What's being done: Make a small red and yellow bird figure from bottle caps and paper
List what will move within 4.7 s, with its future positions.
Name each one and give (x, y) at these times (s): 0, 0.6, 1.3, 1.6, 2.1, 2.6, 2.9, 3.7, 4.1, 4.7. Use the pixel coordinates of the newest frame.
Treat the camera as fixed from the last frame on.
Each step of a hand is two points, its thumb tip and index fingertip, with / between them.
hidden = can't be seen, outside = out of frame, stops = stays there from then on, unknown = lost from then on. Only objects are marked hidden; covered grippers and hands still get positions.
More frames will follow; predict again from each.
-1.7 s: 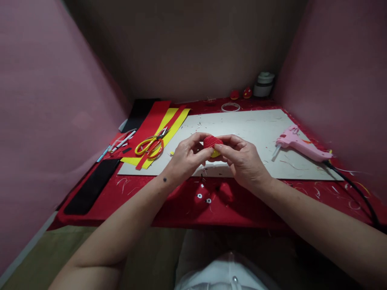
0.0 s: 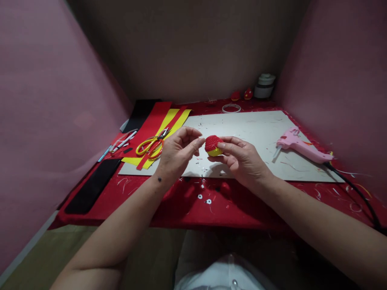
red and yellow bird figure: (213, 145) (212, 146) (212, 147) (212, 144) (212, 144) (213, 144) (214, 145) (211, 145) (214, 144) (222, 125)
left hand: (210, 141)/(202, 139) (212, 147)/(209, 143) (213, 150)/(208, 145) (211, 152)/(214, 144) (210, 155)/(214, 141) (208, 153)/(214, 140) (209, 153)/(214, 139) (210, 153)/(213, 144) (209, 150)/(211, 144) (188, 129)/(187, 131)
right hand: (217, 142)/(219, 140) (216, 144)/(219, 141) (213, 147)/(218, 142) (213, 149)/(217, 135) (210, 153)/(211, 138) (208, 157)/(211, 137) (207, 155)/(214, 139) (216, 145)/(211, 140) (217, 142)/(214, 143) (223, 124)/(223, 126)

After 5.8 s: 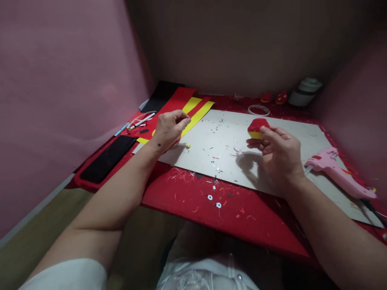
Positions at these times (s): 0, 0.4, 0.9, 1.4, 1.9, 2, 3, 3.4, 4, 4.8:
red and yellow bird figure: (258, 129) (262, 129) (264, 128) (257, 132) (263, 131) (263, 130) (270, 133) (267, 135) (270, 131) (260, 144)
small black paper piece: (230, 195) (230, 195) (230, 195) (230, 195) (230, 195) (230, 195) hidden hidden hidden (239, 162)
left hand: (190, 121)/(191, 122) (218, 161)/(219, 163) (232, 189)/(231, 191) (207, 136)/(207, 138) (212, 141)/(212, 142) (207, 132)/(207, 132) (236, 194)/(235, 200) (231, 191)/(228, 196) (236, 188)/(235, 191) (239, 163)/(239, 161)
right hand: (258, 128)/(261, 129) (260, 128)/(263, 128) (264, 126)/(262, 128) (258, 135)/(254, 125) (267, 132)/(261, 127) (267, 131)/(261, 127) (272, 128)/(261, 127) (270, 129)/(258, 129) (267, 129)/(258, 129) (250, 143)/(252, 139)

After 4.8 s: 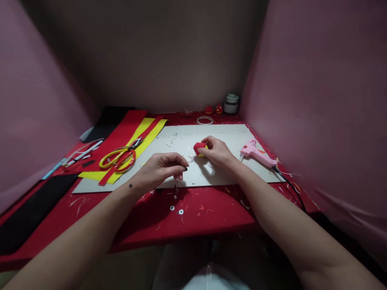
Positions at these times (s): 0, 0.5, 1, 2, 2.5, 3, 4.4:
pink hot glue gun: (255, 151) (255, 151) (255, 151) (269, 160) (255, 173) (241, 176) (238, 178)
small black paper piece: (186, 168) (181, 163) (182, 163) (189, 156) (203, 150) (202, 154) (201, 158)
left hand: (186, 170)/(187, 168) (181, 165)/(183, 162) (181, 166)/(183, 164) (191, 157)/(188, 156) (205, 153)/(204, 152) (205, 155)/(203, 154) (203, 160)/(202, 159)
right hand: (198, 150)/(200, 146) (199, 149)/(205, 140) (232, 149)/(227, 138) (265, 171)/(271, 165) (254, 185)/(260, 173) (243, 185)/(247, 181) (240, 184)/(244, 179)

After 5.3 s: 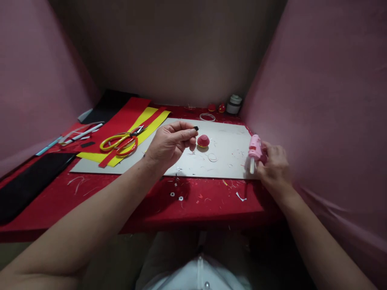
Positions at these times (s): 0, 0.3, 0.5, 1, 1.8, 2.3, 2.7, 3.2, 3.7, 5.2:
red and yellow bird figure: (203, 142) (203, 142) (203, 142) (203, 142) (203, 138) (203, 139) (203, 139) (203, 139) (203, 139) (196, 130)
pink hot glue gun: (256, 149) (250, 149) (249, 153) (251, 154) (251, 154) (251, 154) (251, 154) (251, 154) (251, 154) hidden
small black paper piece: (196, 128) (193, 127) (193, 127) (192, 129) (196, 137) (196, 138) (196, 139) (196, 140) (196, 140) (188, 127)
left hand: (197, 133)/(194, 130) (195, 131)/(191, 129) (195, 132)/(191, 129) (195, 132)/(191, 130) (197, 139)/(197, 139) (193, 139)/(195, 140) (192, 140)/(195, 141) (192, 141)/(195, 141) (193, 141)/(196, 141) (199, 138)/(199, 132)
right hand: (258, 156)/(257, 143) (254, 154)/(251, 143) (256, 158)/(250, 145) (205, 149)/(201, 130) (202, 139)/(206, 132) (199, 142)/(206, 133) (198, 143)/(207, 132) (198, 143)/(206, 133) (198, 143)/(207, 133) (211, 137)/(208, 130)

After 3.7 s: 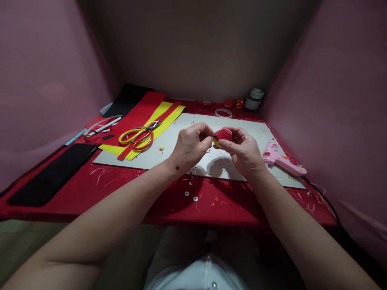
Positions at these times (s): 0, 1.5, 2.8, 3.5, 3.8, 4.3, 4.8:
red and yellow bird figure: (223, 137) (216, 127) (293, 153) (312, 150) (304, 145) (288, 118) (237, 113)
pink hot glue gun: (278, 157) hidden hidden (305, 162) (290, 146) (226, 104) (204, 113)
small black paper piece: (215, 137) (207, 123) (300, 140) (320, 139) (315, 133) hidden hidden
left hand: (211, 138)/(214, 138) (219, 135)/(219, 128) (239, 152)/(239, 148) (294, 156)/(294, 161) (298, 168)/(288, 164) (228, 131)/(222, 129) (212, 131)/(207, 133)
right hand: (218, 141)/(226, 130) (233, 135)/(229, 127) (309, 153)/(293, 146) (318, 149)/(313, 147) (315, 146)/(307, 143) (297, 118)/(293, 118) (245, 111)/(241, 111)

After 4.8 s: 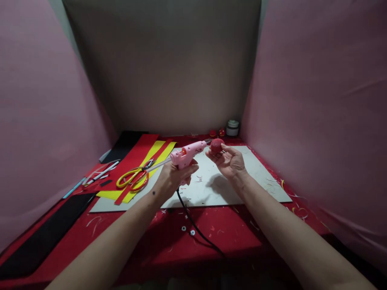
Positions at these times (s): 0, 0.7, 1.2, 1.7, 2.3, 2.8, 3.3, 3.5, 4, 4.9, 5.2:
red and yellow bird figure: (216, 146) (217, 153) (215, 154) (215, 154) (217, 153) (221, 151) (217, 157) (215, 160) (216, 155) (218, 153) (219, 152)
pink hot glue gun: (186, 156) (191, 164) (190, 165) (190, 165) (191, 165) (186, 162) (195, 159) (204, 167) (212, 169) (217, 168) (217, 167)
left hand: (198, 165)/(195, 167) (202, 173)/(198, 180) (200, 174)/(196, 183) (199, 174)/(194, 182) (200, 175)/(194, 183) (199, 170)/(195, 180) (208, 170)/(208, 165) (212, 170)/(212, 172) (196, 167)/(194, 162) (192, 218)/(192, 220) (210, 226)/(212, 229)
right hand: (222, 144)/(220, 143) (219, 152)/(220, 151) (218, 153)/(218, 152) (218, 154)/(218, 152) (220, 152)/(219, 151) (226, 150)/(223, 148) (226, 155)/(216, 153) (223, 158)/(210, 156) (223, 154)/(216, 151) (223, 148)/(216, 149) (225, 147)/(217, 149)

